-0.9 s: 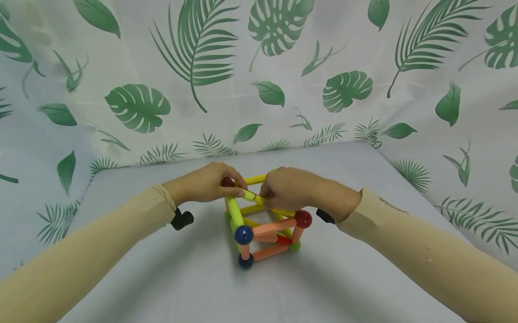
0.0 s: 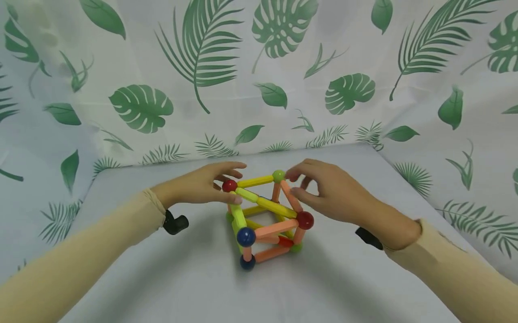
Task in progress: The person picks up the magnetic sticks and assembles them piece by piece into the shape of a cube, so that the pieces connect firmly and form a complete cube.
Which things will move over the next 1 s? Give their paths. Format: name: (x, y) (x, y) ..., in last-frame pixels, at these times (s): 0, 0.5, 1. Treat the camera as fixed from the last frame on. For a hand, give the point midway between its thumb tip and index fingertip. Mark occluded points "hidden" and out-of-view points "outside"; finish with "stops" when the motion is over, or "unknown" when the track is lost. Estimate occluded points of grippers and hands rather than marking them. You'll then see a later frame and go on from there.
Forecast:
left hand: (255, 185) (246, 195) unknown
right hand: (296, 192) (311, 226) unknown

